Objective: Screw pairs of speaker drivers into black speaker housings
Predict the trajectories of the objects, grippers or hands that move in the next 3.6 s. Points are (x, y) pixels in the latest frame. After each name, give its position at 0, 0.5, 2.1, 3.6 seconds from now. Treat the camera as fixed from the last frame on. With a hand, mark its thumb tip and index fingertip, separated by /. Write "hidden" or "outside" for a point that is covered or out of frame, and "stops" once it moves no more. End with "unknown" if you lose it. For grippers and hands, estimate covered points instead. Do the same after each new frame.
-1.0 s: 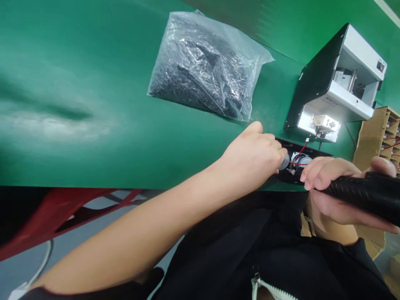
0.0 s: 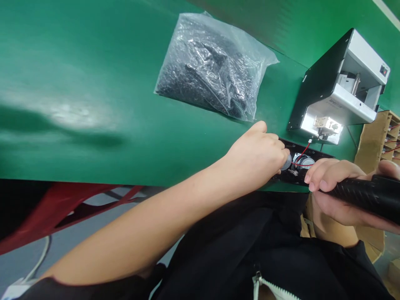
black electric screwdriver: (367, 196) (367, 195) hidden outside
left hand: (276, 162)/(275, 162) (276, 160)/(275, 163) (277, 162)/(283, 156) (280, 186)/(283, 154)

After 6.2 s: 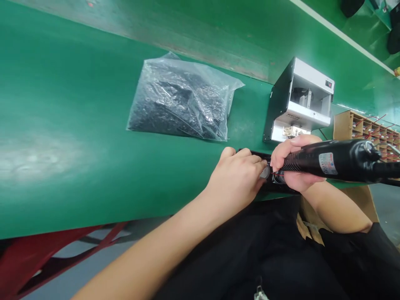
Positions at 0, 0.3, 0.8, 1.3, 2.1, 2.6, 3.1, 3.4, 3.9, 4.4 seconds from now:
black electric screwdriver: hidden (323, 158) (385, 118) (372, 112) (377, 118) (371, 180) (340, 162) (314, 145) (312, 149) hidden
black speaker housing with two drivers: (269, 175) (269, 174) (278, 175) (279, 174) (280, 172) (280, 172) (277, 173) (276, 174) (276, 174) (277, 170)
left hand: (262, 176)/(260, 175) (262, 178)/(262, 174) (257, 191)/(253, 147) (263, 192)/(259, 167) (263, 186)/(257, 153) (278, 181)/(277, 184) (267, 201)/(245, 143) (264, 196)/(251, 147) stops

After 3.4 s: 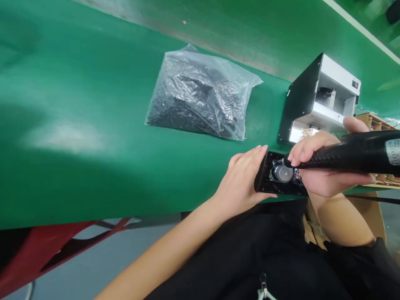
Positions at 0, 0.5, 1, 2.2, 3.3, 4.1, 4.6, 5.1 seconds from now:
black electric screwdriver: (356, 154) (353, 158) hidden outside outside outside outside outside
left hand: (277, 197)/(269, 147) (277, 198)/(268, 146) (276, 195)/(270, 146) (271, 190)/(267, 145) stops
right hand: (395, 201)/(344, 134) (378, 205)/(335, 139) unknown

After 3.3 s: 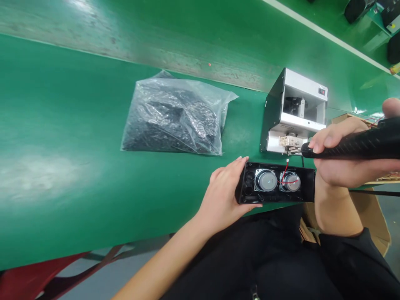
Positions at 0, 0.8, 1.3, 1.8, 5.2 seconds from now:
black electric screwdriver: (366, 144) (361, 132) (366, 130) (368, 216) (324, 144)
black speaker housing with two drivers: (277, 183) (277, 184) (277, 180) (283, 177) hidden
right hand: outside/(395, 108) outside/(372, 98) outside/(370, 102) unknown

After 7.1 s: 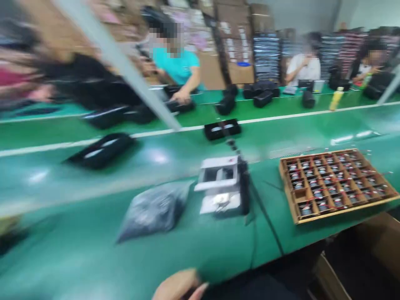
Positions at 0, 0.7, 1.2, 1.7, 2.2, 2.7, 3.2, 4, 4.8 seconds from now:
black speaker housing: hidden (177, 275) (191, 256) (182, 266) (182, 266) (182, 266) (177, 268) (179, 268) (190, 264)
silver speaker driver with red wire: hidden hidden hidden (274, 262) outside (205, 262) (208, 260) (208, 259) (217, 256)
left hand: (208, 288)/(206, 282) (161, 296)/(200, 241) (193, 275)/(208, 233) outside/(231, 240) outside/(193, 255) outside/(121, 263) (167, 296)/(151, 253) (171, 293)/(155, 254) unknown

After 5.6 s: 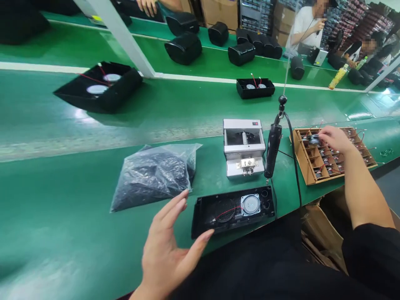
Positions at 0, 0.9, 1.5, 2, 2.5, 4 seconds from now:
silver speaker driver with red wire: (314, 141) (155, 238) (228, 212) stops
left hand: (204, 222)/(182, 199) (161, 245)/(142, 220) (217, 220)/(226, 214) (216, 226)/(228, 212) (219, 228)/(228, 210) (213, 222)/(232, 208)
right hand: (315, 133)/(317, 132) (235, 216)/(232, 222) (255, 208)/(255, 212) (255, 208)/(254, 212) (255, 207)/(254, 211) (272, 152)/(269, 144)

